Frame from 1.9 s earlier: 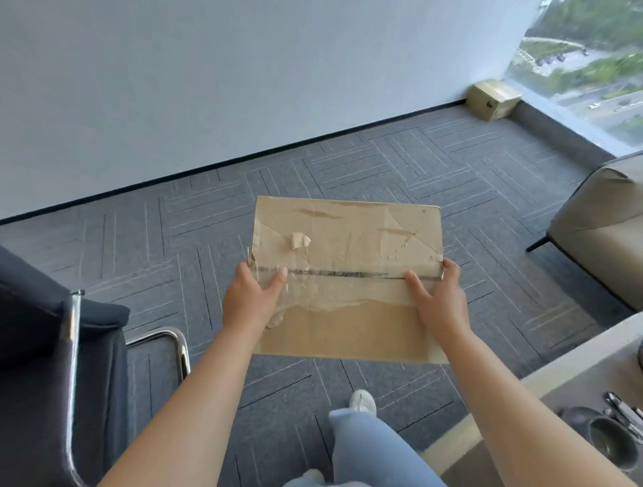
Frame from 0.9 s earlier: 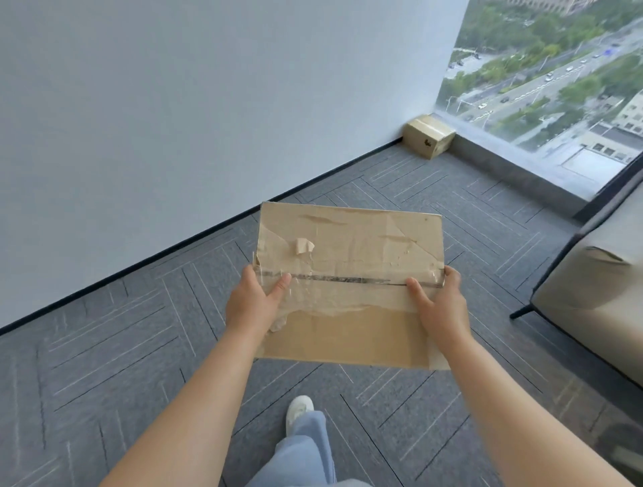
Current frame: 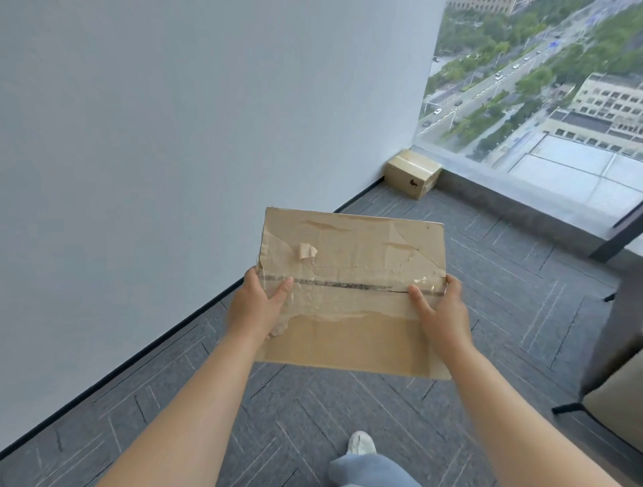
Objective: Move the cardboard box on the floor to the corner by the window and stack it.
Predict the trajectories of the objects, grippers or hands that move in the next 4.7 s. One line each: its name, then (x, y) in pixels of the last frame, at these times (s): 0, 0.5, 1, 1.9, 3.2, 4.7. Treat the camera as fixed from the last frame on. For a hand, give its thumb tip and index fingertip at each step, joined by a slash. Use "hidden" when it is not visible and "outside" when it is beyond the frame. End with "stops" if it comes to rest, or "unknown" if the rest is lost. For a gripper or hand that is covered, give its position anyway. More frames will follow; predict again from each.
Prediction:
worn cardboard box with torn tape scrap: (353, 289) (363, 200) (359, 135) (406, 86) (416, 142) (416, 146)
left hand: (290, 274)/(257, 266) (318, 182)/(295, 181) (325, 114)/(309, 116) (382, 68)/(370, 70) (402, 132)/(396, 134) (391, 148)/(387, 149)
right hand: (411, 284)/(443, 274) (408, 189)/(434, 187) (391, 128)/(412, 132) (432, 78)/(449, 83) (431, 144)/(442, 149) (425, 159)/(434, 160)

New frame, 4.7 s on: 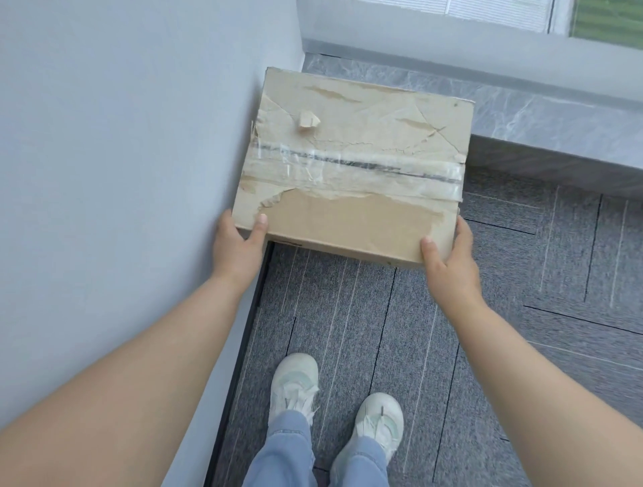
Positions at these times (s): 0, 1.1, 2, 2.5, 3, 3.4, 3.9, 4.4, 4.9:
worn cardboard box with torn tape scrap: (357, 166) (369, 123) (375, 120) (376, 120) (432, 54) (432, 54) (432, 54) hidden hidden
left hand: (261, 214)/(246, 210) (276, 161)/(251, 147) (282, 161)/(256, 148) (280, 161)/(250, 146) (342, 121)/(326, 107) unknown
right hand: (426, 236)/(458, 213) (441, 188)/(471, 166) (446, 187)/(478, 166) (444, 189)/(483, 171) (608, 201)/outside unknown

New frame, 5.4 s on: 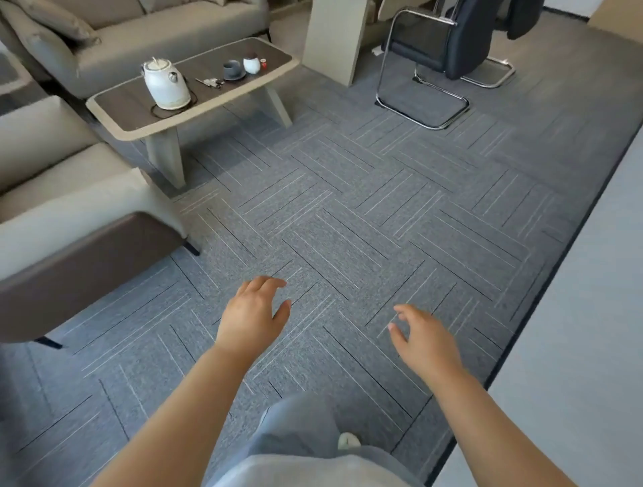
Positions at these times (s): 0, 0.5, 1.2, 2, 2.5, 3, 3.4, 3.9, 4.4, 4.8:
left hand: (288, 300)/(282, 281) (277, 195)/(273, 187) (332, 77)/(330, 74) (318, 10)/(315, 9) outside outside outside outside outside outside
right hand: (391, 318)/(396, 300) (351, 186)/(354, 178) (393, 111)/(397, 111) (366, 23)/(369, 24) (373, 9)/(376, 12) outside outside outside outside outside

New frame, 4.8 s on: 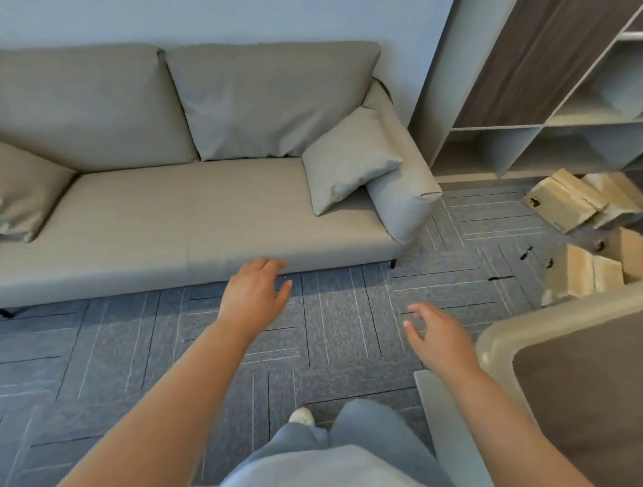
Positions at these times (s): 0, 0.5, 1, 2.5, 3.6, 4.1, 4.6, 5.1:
brown cardboard box with clear tape: (583, 275) (583, 275) (583, 275) (583, 275) (594, 283) (584, 288) (636, 253) outside
left hand: (288, 276)/(281, 258) (336, 186)/(332, 177) (401, 145)/(399, 140) outside (595, 258)/(604, 256) (593, 263)/(588, 256) outside/(632, 214) outside
right hand: (406, 318)/(409, 304) (431, 222)/(435, 217) (483, 159)/(488, 157) outside (596, 293)/(600, 306) (593, 295)/(588, 312) outside outside

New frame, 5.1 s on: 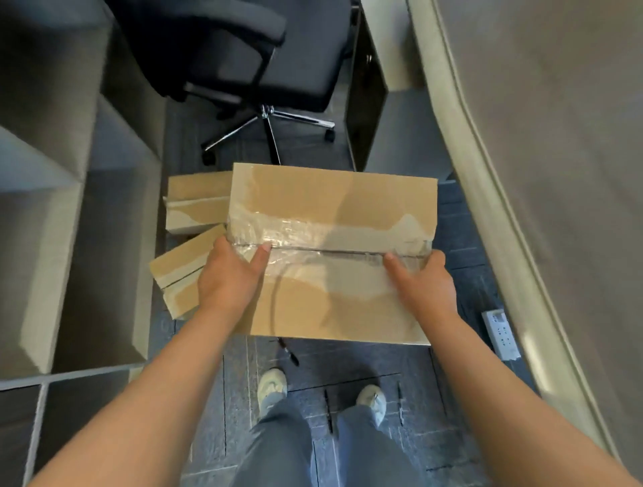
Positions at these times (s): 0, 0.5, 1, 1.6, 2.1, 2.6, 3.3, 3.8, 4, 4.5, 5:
brown cardboard box with clear tape: (334, 253) (439, 206) outside hidden hidden hidden hidden hidden hidden hidden hidden
left hand: (265, 239)/(231, 243) (349, 148)/(294, 140) outside/(583, 256) unknown
right hand: (389, 251)/(427, 252) (551, 238)/(601, 258) outside unknown

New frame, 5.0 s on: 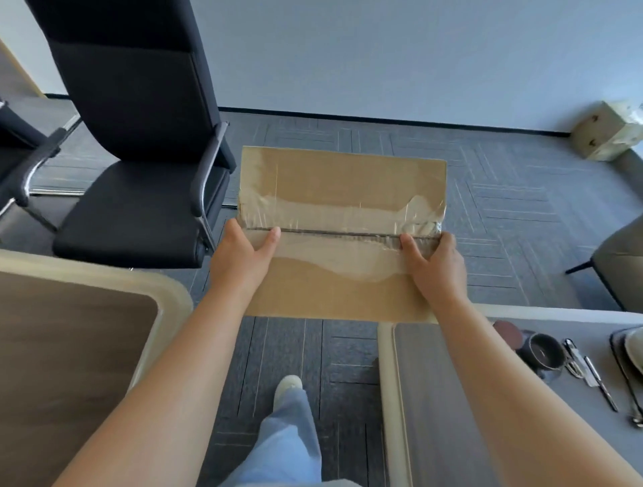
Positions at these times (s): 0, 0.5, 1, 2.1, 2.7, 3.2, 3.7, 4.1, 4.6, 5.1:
brown cardboard box with clear tape: (342, 234) (348, 132) (396, 70) (492, 27) (542, 22) (575, 10) (616, 10) (642, 11) outside outside
left hand: (276, 224)/(236, 219) (302, 113)/(274, 110) (362, 53)/(337, 51) (472, 11)/(459, 12) (522, 8)/(508, 9) outside outside outside/(613, 1) outside/(642, 3) outside
right hand: (406, 233)/(429, 242) (396, 135)/(416, 150) (432, 72)/(446, 87) (516, 32)/(525, 47) (567, 25)/(574, 38) (598, 13)/(605, 25) (639, 12)/outside outside outside outside

